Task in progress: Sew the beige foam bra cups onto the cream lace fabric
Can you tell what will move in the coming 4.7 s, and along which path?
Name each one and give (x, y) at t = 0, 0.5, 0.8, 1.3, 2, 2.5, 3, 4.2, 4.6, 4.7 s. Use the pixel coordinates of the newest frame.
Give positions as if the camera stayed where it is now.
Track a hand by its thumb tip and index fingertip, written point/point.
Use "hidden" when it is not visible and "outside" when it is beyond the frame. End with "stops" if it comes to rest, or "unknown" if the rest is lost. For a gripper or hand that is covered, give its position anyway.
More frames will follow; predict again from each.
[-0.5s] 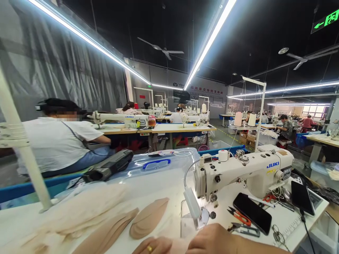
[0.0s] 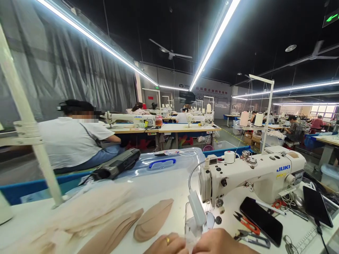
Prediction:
cream lace fabric piece: outside outside outside outside outside (199, 252) (202, 250) hidden outside outside

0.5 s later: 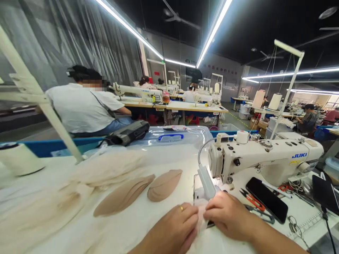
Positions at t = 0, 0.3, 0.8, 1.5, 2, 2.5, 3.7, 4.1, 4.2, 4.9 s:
cream lace fabric piece: (200, 224) (200, 243) (200, 234) (199, 230) (205, 217) (207, 216) hidden (189, 253) outside outside
right hand: (211, 217)/(205, 222) (215, 220)/(210, 227) (214, 216)/(210, 222) (214, 216)/(212, 221) (219, 206)/(217, 213) (221, 206)/(220, 212) unknown

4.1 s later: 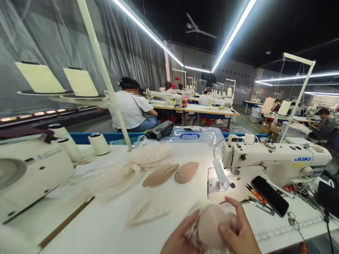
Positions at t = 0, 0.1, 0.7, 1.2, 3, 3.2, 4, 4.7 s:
cream lace fabric piece: (204, 219) (205, 224) (203, 223) (204, 222) (222, 212) (222, 207) (223, 200) (223, 196)
beige foam bra cup: (213, 224) (216, 226) (214, 229) (214, 229) (222, 198) (221, 196) (222, 191) (222, 188)
left hand: (202, 211)/(206, 206) (202, 211)/(206, 206) (206, 210)/(206, 205) (209, 208)/(212, 209) (209, 203)/(211, 209) (207, 199)/(210, 205) (216, 189)/(220, 196) (215, 201)/(218, 198)
right hand: (224, 228)/(224, 200) (223, 229)/(225, 200) (223, 232)/(225, 204) (221, 241)/(226, 206) (233, 193)/(227, 196) (231, 194)/(225, 197) (236, 195)/(229, 196) (235, 193)/(227, 188)

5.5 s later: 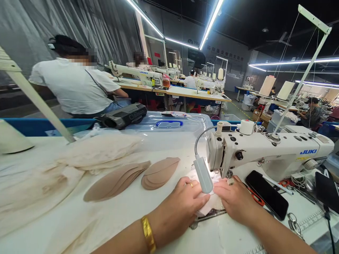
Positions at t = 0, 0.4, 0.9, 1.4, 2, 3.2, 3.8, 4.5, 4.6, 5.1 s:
cream lace fabric piece: (211, 200) (212, 196) (211, 195) (211, 196) (209, 195) (204, 177) (201, 171) stops
beige foam bra cup: (210, 195) (211, 193) (210, 193) (210, 193) (207, 191) (204, 173) (201, 169) stops
cream lace fabric piece: (74, 241) (74, 241) (74, 241) (74, 241) (74, 241) outside outside outside (173, 253) (174, 249)
right hand: (226, 195)/(216, 198) (225, 193)/(214, 185) (230, 187)/(222, 191) (228, 187)/(221, 187) (225, 201)/(218, 207) (223, 195)/(216, 200) outside/(161, 248) (194, 225)/(196, 212) (195, 218)/(194, 215) (198, 212)/(194, 205)

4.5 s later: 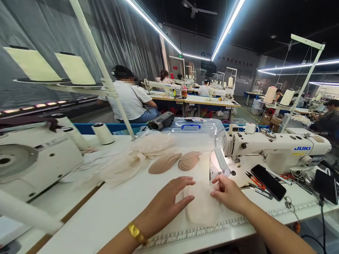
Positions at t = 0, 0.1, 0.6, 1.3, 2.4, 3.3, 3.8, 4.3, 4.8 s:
cream lace fabric piece: (202, 202) (202, 203) (203, 198) (210, 202) (197, 171) (199, 175) (199, 172) (204, 165) (204, 163)
beige foam bra cup: (189, 160) (189, 160) (189, 161) (205, 197) (204, 184) (210, 185) (210, 183) (211, 174) (211, 170)
left hand: (192, 197)/(195, 188) (191, 190)/(194, 181) (190, 155)/(188, 157) (199, 188)/(197, 195) unknown
right hand: (212, 195)/(213, 187) (213, 191)/(212, 189) (215, 185)/(212, 181) (218, 179)/(216, 177) (211, 189)/(212, 194) (225, 185)/(220, 190) (225, 185)/(220, 190) (229, 182)/(227, 185) (230, 181)/(228, 186)

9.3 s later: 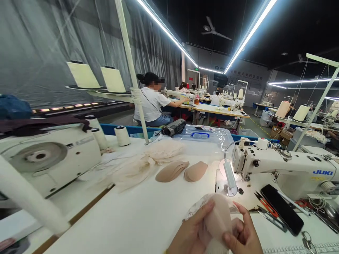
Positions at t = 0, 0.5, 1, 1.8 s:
cream lace fabric piece: (206, 214) (222, 227) (233, 226) (230, 220)
beige foam bra cup: (218, 219) (222, 207) (229, 207) (228, 202)
right hand: (225, 234)/(231, 204) (228, 201)/(225, 210) (239, 197)/(237, 205) (242, 197)/(239, 203)

